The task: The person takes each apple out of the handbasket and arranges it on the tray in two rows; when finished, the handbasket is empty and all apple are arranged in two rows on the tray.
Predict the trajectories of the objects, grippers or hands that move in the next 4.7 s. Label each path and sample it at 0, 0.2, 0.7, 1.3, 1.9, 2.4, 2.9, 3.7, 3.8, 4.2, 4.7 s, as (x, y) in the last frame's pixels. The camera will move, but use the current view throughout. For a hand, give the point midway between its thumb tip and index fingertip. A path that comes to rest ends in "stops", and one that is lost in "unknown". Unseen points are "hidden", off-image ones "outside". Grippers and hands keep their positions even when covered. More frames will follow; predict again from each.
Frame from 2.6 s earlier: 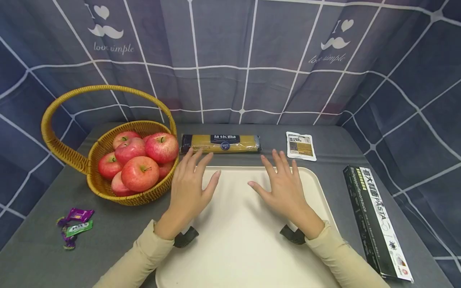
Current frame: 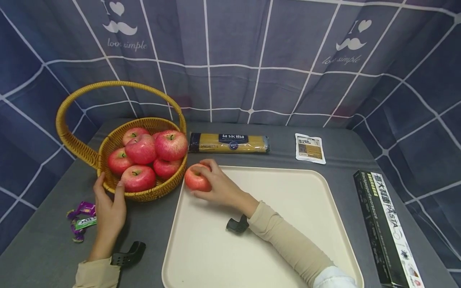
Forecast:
red apple: (171, 146) (171, 146) (167, 146) (184, 150) (242, 182) (240, 181) (239, 178) stops
red apple: (141, 149) (141, 149) (141, 149) (141, 149) (141, 149) (141, 149) (141, 149) (139, 148) (153, 149) (257, 156) (285, 182)
right hand: (188, 182) (185, 173) (155, 141) (175, 149) (236, 186) (234, 186) (198, 177) (131, 150) (143, 150) (253, 159) (282, 188)

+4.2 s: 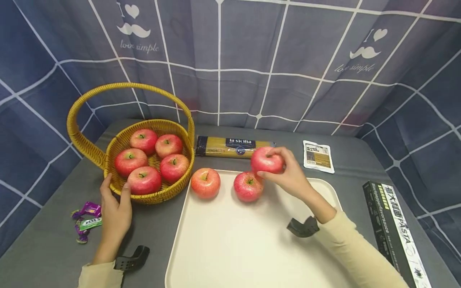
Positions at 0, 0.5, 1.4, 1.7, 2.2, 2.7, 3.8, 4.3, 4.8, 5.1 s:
red apple: (267, 162) (294, 190) stops
red apple: (174, 168) (174, 168) (174, 168) (170, 166) (168, 163) (211, 162) (329, 195) stops
right hand: (262, 166) (290, 195) (174, 159) (156, 162) (154, 160) (200, 161) (323, 193) (300, 164) (169, 172) (134, 179)

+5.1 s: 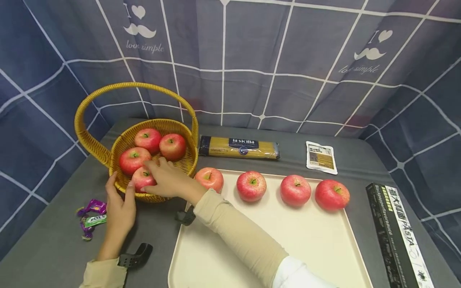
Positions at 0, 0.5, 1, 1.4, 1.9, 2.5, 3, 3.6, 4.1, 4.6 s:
red apple: (145, 179) (152, 174) (164, 174) (176, 165) (164, 164) (163, 163) (160, 163) (186, 199) (198, 252) (194, 254)
right hand: (138, 177) (140, 175) (177, 172) (174, 173) (167, 164) (156, 172) (150, 163) (176, 200) (191, 257) (185, 260)

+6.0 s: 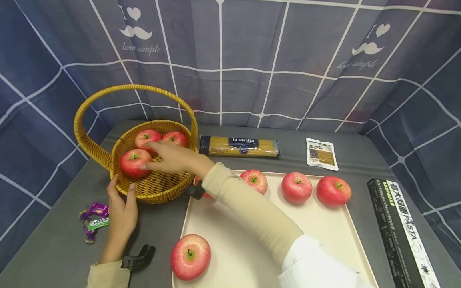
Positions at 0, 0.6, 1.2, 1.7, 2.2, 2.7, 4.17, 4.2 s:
red apple: (136, 163) (134, 165) (148, 178) (205, 202) (247, 255) (245, 260) stops
red apple: (175, 141) (175, 141) (175, 141) (175, 141) (175, 141) (175, 141) (163, 162) (164, 163)
right hand: (137, 157) (126, 163) (133, 176) (192, 208) (238, 268) (233, 230) (153, 163) (153, 165)

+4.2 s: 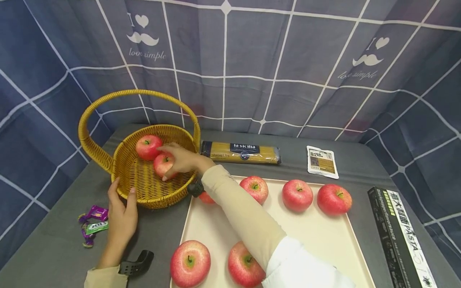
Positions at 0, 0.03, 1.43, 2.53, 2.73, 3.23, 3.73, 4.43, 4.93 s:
red apple: (166, 165) (166, 166) (303, 256) stops
red apple: (149, 147) (149, 147) (149, 147) (149, 147) (149, 147) (149, 147) (150, 148) (143, 150) (137, 170)
right hand: (155, 166) (155, 168) (295, 260) (286, 227) (249, 194) (171, 142) (153, 137) (146, 147) (138, 167)

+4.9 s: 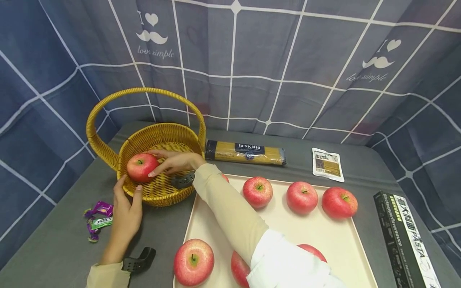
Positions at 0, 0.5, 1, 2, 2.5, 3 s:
red apple: (143, 168) (153, 182) (158, 186) (312, 196) (367, 270) (362, 271)
right hand: (144, 164) (143, 181) (144, 185) (313, 207) (365, 273) (357, 267)

